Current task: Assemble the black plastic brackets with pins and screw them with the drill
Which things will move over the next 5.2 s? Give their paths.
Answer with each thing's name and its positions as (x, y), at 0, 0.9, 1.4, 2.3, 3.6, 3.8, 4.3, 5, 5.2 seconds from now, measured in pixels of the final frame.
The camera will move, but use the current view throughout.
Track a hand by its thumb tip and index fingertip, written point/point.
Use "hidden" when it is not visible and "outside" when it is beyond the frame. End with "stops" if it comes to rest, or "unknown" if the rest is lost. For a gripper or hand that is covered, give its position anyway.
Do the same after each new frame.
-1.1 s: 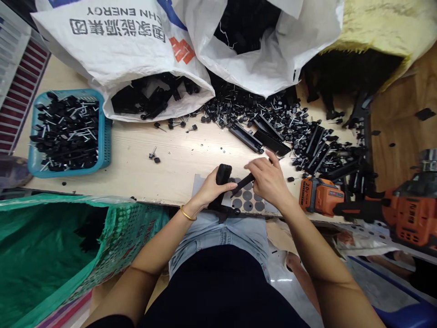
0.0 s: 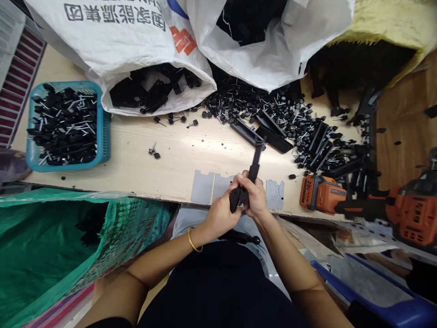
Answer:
black L-shaped plastic bracket: (236, 200) (238, 198) (239, 198) (235, 185) (227, 172) (226, 171) (227, 170) (230, 172) (233, 173)
black forked plastic arm: (255, 168) (265, 173) (266, 174) (271, 176) (262, 179) (262, 179) (262, 179) (262, 179) (267, 180)
left hand: (239, 206)/(239, 191) (237, 203)/(236, 189) (237, 204)/(237, 191) (230, 188)/(235, 182) (235, 173)/(245, 167) (235, 173)/(245, 166) (236, 172)/(245, 166) (236, 175)/(241, 169) (236, 176)/(241, 169)
right hand: (239, 174)/(242, 185) (245, 177)/(249, 188) (245, 180)/(248, 190) (248, 182)/(247, 187) (293, 99)/(301, 98) (299, 93)/(306, 97) (307, 92)/(321, 82) (292, 119)/(292, 119) (246, 181)/(248, 168)

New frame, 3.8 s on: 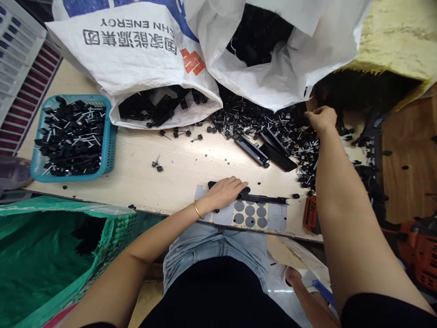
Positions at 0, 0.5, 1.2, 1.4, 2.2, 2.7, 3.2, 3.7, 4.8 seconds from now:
metal pin with black knob: hidden hidden hidden hidden hidden (200, 139) (206, 176) (211, 186) hidden
metal pin with black knob: hidden hidden hidden hidden (292, 142) (295, 146) (259, 191) (251, 187) (254, 186)
left hand: (237, 191)/(247, 184) (238, 190)/(247, 184) (238, 192)/(243, 186) (238, 194)/(243, 186) (235, 189)/(245, 182) (205, 142)/(206, 137) (213, 178)/(210, 172) (211, 189)/(214, 185) (219, 197)/(209, 176)
right hand: (303, 114)/(310, 117) (311, 112)/(325, 103) (296, 141)/(296, 140) (247, 200)/(250, 186) (289, 145)/(291, 140) (294, 149)/(293, 146) (258, 195)/(255, 192) (248, 190)/(247, 187) (229, 189)/(214, 179)

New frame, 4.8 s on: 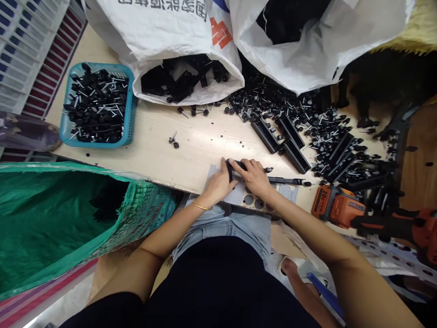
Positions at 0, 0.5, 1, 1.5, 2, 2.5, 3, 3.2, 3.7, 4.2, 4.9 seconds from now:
black L-shaped plastic bracket: (237, 166) (244, 174) (247, 197) (247, 198) (240, 211) (237, 203) (242, 181) (237, 191) (233, 226) (241, 205) (248, 150)
black forked plastic arm: (280, 180) (278, 173) (286, 171) (285, 169) (278, 174) (280, 175) (279, 173) (267, 189) (252, 230) (260, 204) (253, 145)
left hand: (232, 178)/(224, 158) (238, 179)/(238, 176) (254, 209)/(248, 202) (255, 208)/(250, 201) (249, 191)/(257, 191) (246, 184)/(253, 183) (241, 185)/(250, 164) (228, 191)/(248, 175) (249, 247)/(246, 220) (263, 218)/(257, 195) (273, 169)/(273, 153)
right hand: (243, 172)/(229, 161) (273, 190)/(270, 183) (276, 167)/(264, 180) (268, 166)/(258, 181) (265, 175)/(256, 189) (265, 172)/(258, 187) (291, 171)/(290, 166) (263, 197)/(270, 185) (250, 248)/(259, 257) (249, 178)/(239, 171) (269, 138)/(274, 133)

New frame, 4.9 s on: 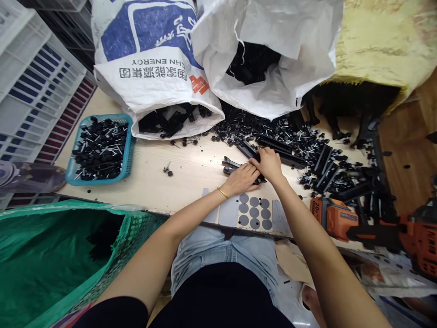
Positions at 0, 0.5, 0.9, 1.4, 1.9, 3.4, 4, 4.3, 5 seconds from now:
black L-shaped plastic bracket: (236, 169) (247, 157) (240, 157) stops
black forked plastic arm: (238, 165) (253, 156) (247, 153) stops
black plastic channel piece: (251, 152) (283, 136) (250, 187) (245, 195) (240, 196) (242, 197) (242, 196) (227, 191) (228, 189)
short black ball-tipped arm: hidden hidden hidden (213, 187) (231, 194) (236, 197) (234, 195) (210, 188) (210, 193)
left hand: (261, 185)/(258, 171) (255, 150)/(253, 136) (178, 128)/(174, 126) (221, 191)/(218, 185) (234, 195)/(234, 187) (235, 190)/(238, 182) (234, 192)/(240, 187) (212, 186)/(214, 176) (212, 181)/(210, 169)
right hand: (252, 158)/(256, 152) (277, 146)/(291, 138) (246, 196)/(251, 186) (245, 202)/(247, 190) (242, 202)/(241, 190) (241, 202)/(237, 188) (240, 202)/(236, 189) (301, 134)/(299, 129) (305, 162)/(301, 162)

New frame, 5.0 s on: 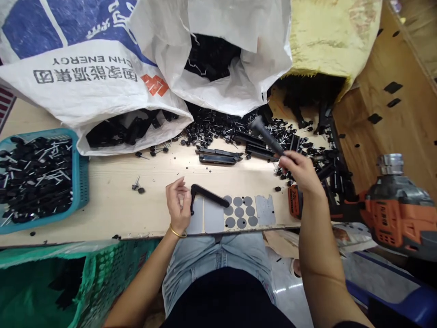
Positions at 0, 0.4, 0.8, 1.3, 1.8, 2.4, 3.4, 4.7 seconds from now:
black plastic channel piece: (211, 195) (211, 195) (214, 192) (221, 213) (217, 213) (218, 215) (227, 228) (227, 211)
short black ball-tipped arm: (192, 202) (192, 202) (190, 193) (226, 251) (220, 256) (224, 258) (229, 275) (220, 250)
black forked plastic arm: (270, 139) (251, 209) (266, 196) (248, 188) (259, 190) (243, 192) (243, 198) (253, 190)
left hand: (190, 191)/(185, 178) (235, 219)/(231, 201) (214, 192)/(218, 189) (224, 218)/(221, 205) (223, 217)/(222, 206) (221, 220)/(222, 211) (226, 236)/(228, 219) (226, 216)/(229, 202)
right hand: (279, 155)/(275, 155) (260, 201)/(251, 190) (265, 182)/(265, 197) (240, 182)/(229, 196) (254, 177)/(248, 193) (237, 183)/(236, 199) (236, 194)/(236, 210) (247, 180)/(241, 194)

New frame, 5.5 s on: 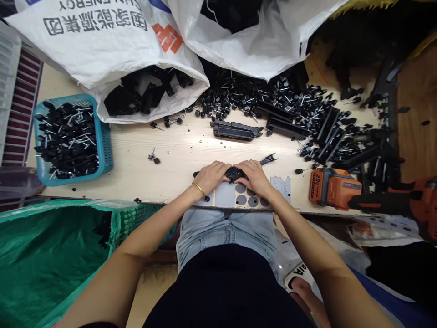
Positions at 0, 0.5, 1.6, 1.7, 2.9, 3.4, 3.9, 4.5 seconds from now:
black plastic channel piece: (231, 173) (238, 174) (233, 173) (233, 173) (231, 173) (224, 169) (224, 169) (241, 172)
short black ball-tipped arm: (202, 176) hidden (213, 185) (213, 185) (214, 185) (214, 177) (214, 176) (218, 187)
black forked plastic arm: (257, 167) (272, 184) (268, 179) (268, 179) (278, 178) (272, 178) stops
metal pin with black knob: (197, 114) (197, 114) (180, 118) (181, 121) (211, 169) hidden hidden hidden
metal pin with black knob: hidden hidden (264, 120) (261, 140) (251, 173) (252, 173) (252, 173) hidden
left hand: (229, 179)/(230, 167) (230, 177)/(226, 158) (181, 125)/(187, 117) (183, 127)/(186, 119) (215, 171)/(212, 167) (216, 186)/(208, 165) (218, 186)/(212, 163) (231, 177)/(233, 170)
right hand: (233, 179)/(232, 167) (249, 184)/(251, 175) (263, 122)/(263, 117) (263, 140)/(265, 136) (251, 179)/(244, 173) (225, 174)/(211, 164) (229, 175)/(214, 165) (241, 210)/(237, 210)

